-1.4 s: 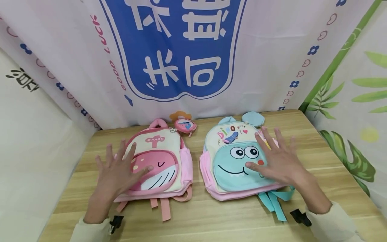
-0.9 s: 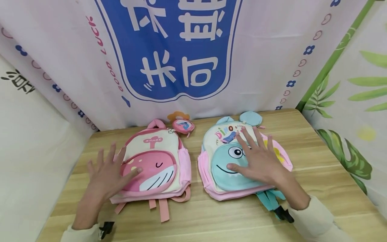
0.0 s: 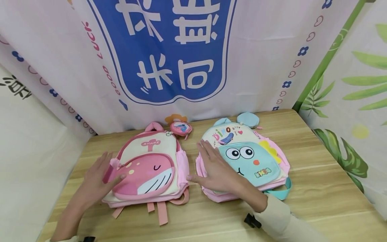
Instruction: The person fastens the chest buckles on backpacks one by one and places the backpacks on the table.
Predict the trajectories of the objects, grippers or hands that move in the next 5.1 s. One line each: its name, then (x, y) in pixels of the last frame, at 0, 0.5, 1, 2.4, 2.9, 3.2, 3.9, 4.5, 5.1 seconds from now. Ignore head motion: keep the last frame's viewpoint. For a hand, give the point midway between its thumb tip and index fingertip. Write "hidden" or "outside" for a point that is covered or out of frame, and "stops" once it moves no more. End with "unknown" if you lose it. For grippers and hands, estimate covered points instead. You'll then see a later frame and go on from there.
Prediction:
pink whale backpack: (149, 167) (149, 167) (149, 167) (144, 166) (143, 163) (141, 161) (139, 157) (137, 156) (135, 155)
left hand: (114, 162) (102, 162) (102, 169) (98, 167) (94, 160) (92, 155) (93, 146) (96, 140) (101, 140)
right hand: (188, 158) (172, 160) (169, 162) (163, 172) (164, 171) (163, 171) (163, 169) (160, 170) (157, 172)

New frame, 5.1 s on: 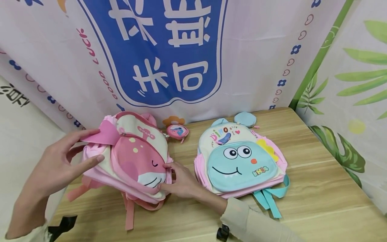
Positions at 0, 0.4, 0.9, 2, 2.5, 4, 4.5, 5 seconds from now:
pink whale backpack: (131, 158) (131, 156) (132, 156) (151, 159) (163, 158) (178, 156) (176, 157) (172, 159)
left hand: (98, 144) (102, 145) (112, 144) (145, 146) (163, 147) (141, 152) (138, 164) (135, 173)
right hand: (155, 174) (153, 177) (152, 180) (163, 144) (170, 137) (196, 133) (198, 134) (195, 142)

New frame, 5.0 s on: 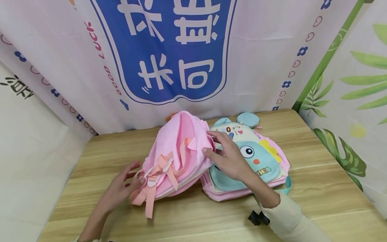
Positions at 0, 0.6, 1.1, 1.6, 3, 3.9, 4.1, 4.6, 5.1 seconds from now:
pink whale backpack: (175, 156) (166, 159) (157, 163) stops
left hand: (138, 169) (129, 170) (118, 169) (119, 168) (121, 170) (130, 166) (133, 168) (131, 179) (130, 178)
right hand: (199, 140) (189, 152) (182, 163) (183, 166) (185, 167) (154, 170) (149, 171) (148, 174) (155, 172)

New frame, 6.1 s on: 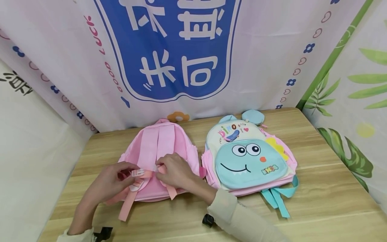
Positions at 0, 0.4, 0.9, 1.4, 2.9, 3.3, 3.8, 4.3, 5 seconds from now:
left hand: (135, 175) (135, 175) (133, 172) (130, 166) (140, 167) (143, 167) (150, 169) (150, 170) (148, 168)
right hand: (152, 169) (151, 170) (152, 166) (156, 159) (159, 165) (158, 163) (157, 166) (156, 168) (159, 165)

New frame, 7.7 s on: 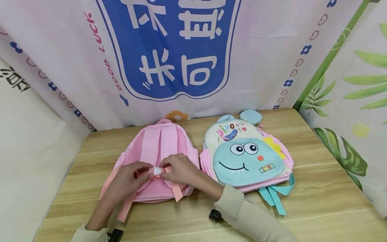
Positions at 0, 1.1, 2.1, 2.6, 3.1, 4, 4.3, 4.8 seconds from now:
left hand: (147, 171) (147, 166) (193, 149) (211, 145) (213, 149) (211, 160) (212, 162) (210, 158)
right hand: (155, 171) (162, 164) (233, 133) (262, 131) (269, 138) (265, 146) (265, 150) (264, 152)

